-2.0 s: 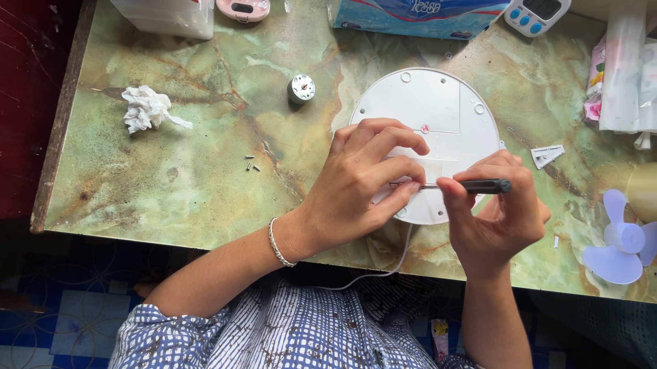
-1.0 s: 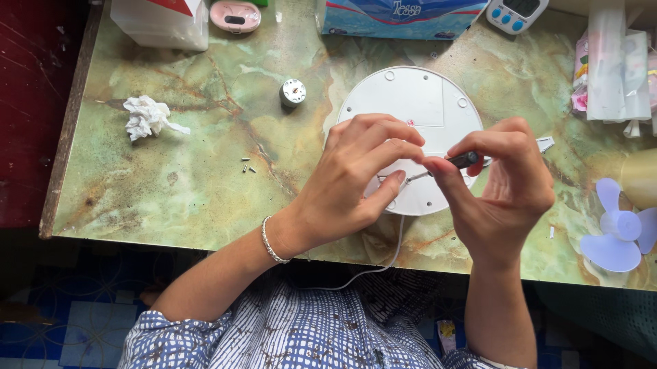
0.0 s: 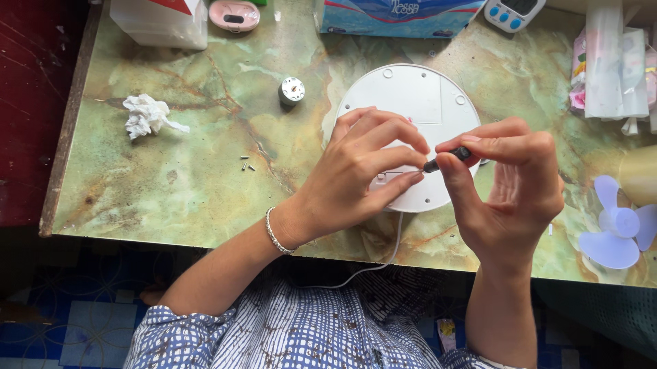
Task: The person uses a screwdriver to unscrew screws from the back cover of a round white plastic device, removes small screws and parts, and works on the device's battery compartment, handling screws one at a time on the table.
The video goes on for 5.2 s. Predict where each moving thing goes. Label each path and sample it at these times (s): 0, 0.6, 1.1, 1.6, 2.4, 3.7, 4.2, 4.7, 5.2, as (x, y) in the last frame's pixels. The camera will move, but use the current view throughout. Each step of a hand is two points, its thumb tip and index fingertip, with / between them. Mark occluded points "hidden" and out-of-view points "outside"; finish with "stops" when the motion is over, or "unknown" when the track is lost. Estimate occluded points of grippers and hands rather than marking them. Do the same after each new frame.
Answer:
black-handled screwdriver: (437, 163) (437, 171) (451, 162) (444, 167) (447, 166) (449, 162) (429, 175) (423, 174) (442, 160)
left hand: (420, 182)/(420, 167) (428, 183)/(425, 176) (438, 182)/(438, 163) (437, 190)/(441, 164) (437, 189)/(441, 166) (434, 180)/(424, 165) (394, 162)/(375, 83) (385, 160)/(367, 90) (384, 160)/(368, 90)
right hand: (439, 158)/(475, 146) (438, 161)/(452, 144) (422, 152)/(449, 140) (430, 162)/(466, 150) (428, 163)/(456, 146) (432, 148)/(467, 134) (476, 202)/(437, 160) (460, 195)/(458, 174) (482, 183)/(457, 150)

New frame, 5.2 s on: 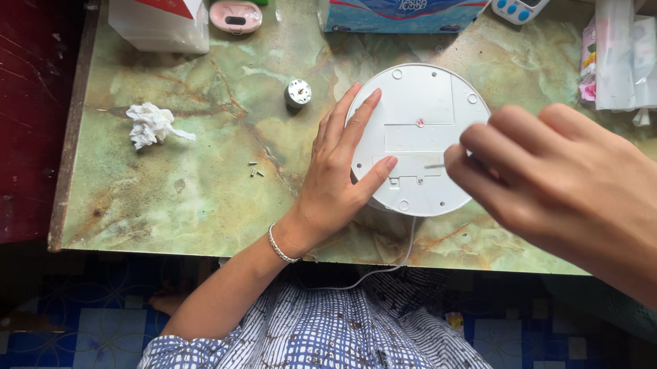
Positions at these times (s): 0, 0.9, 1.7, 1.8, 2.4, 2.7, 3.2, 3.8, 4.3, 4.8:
black-handled screwdriver: (452, 164) hidden (486, 156) (492, 159) (459, 191) (452, 188) (454, 181) (455, 172) (444, 182) (436, 180)
round white plastic device: (419, 139) (419, 139) (418, 141) (418, 143) (424, 146) (428, 147) (434, 144) (430, 144) stops
left hand: (392, 164)/(375, 94) (391, 163)/(374, 94) (385, 157)/(345, 84) (383, 154)/(351, 86) (387, 130)/(397, 69) (389, 129)/(397, 71) (392, 125)/(400, 71) (390, 127)/(401, 66) (389, 129)/(397, 69) (387, 130)/(394, 69)
right hand: (493, 186)/(467, 154) (472, 211)/(452, 186) (481, 171)/(502, 163) (498, 175)/(505, 153) (491, 208)/(473, 181) (490, 212)/(466, 182) (477, 215)/(450, 183) (455, 182)/(489, 174) (488, 203)/(457, 171) (480, 205)/(447, 173)

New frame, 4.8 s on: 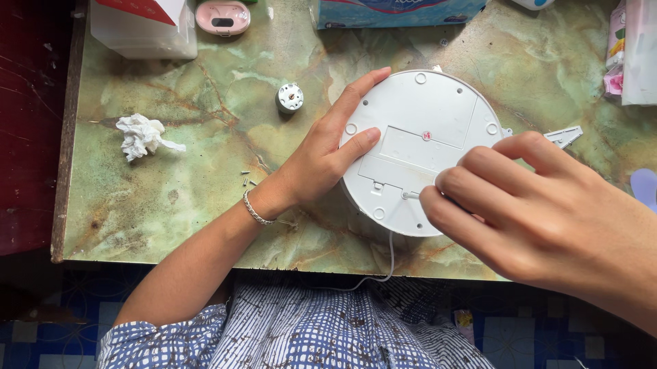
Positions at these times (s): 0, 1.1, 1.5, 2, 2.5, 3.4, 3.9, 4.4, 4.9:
black-handled screwdriver: (426, 195) hidden hidden (446, 189) (437, 197) (421, 193) (413, 191) stops
left hand: (376, 138)/(384, 71) (375, 138)/(384, 72) (376, 138)/(384, 71) (375, 137)/(383, 71) (375, 139)/(383, 73) (375, 142)/(383, 77) (375, 137)/(381, 71) (374, 140)/(380, 74) (382, 141)/(386, 88)
right hand: (474, 222)/(437, 188) (468, 237)/(424, 200) (440, 214)/(421, 168) (445, 206)/(470, 186) (487, 222)/(450, 188) (465, 237)/(430, 207) (425, 203)/(470, 190) (468, 225)/(438, 194) (427, 206)/(476, 209)

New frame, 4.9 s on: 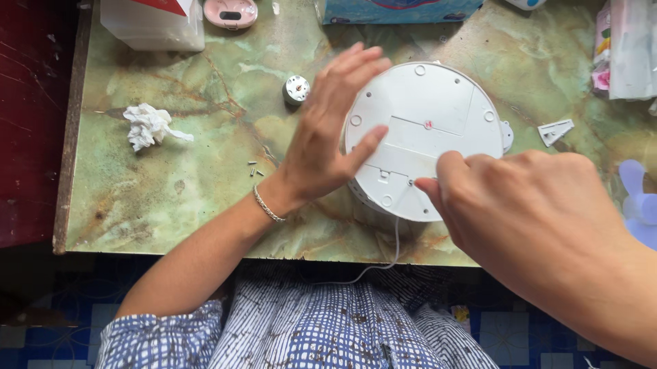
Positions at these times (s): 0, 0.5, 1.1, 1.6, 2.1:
black-handled screwdriver: (415, 182) (426, 180) (420, 186) (432, 180) (434, 180)
left hand: (386, 132)/(389, 80) (427, 191)/(426, 176) (419, 203)/(432, 173) (436, 194)/(443, 179) (436, 196)/(444, 177)
right hand: (431, 194)/(479, 195) (452, 208)/(437, 175) (441, 196)/(455, 183) (468, 211)/(446, 173) (474, 203)/(469, 185)

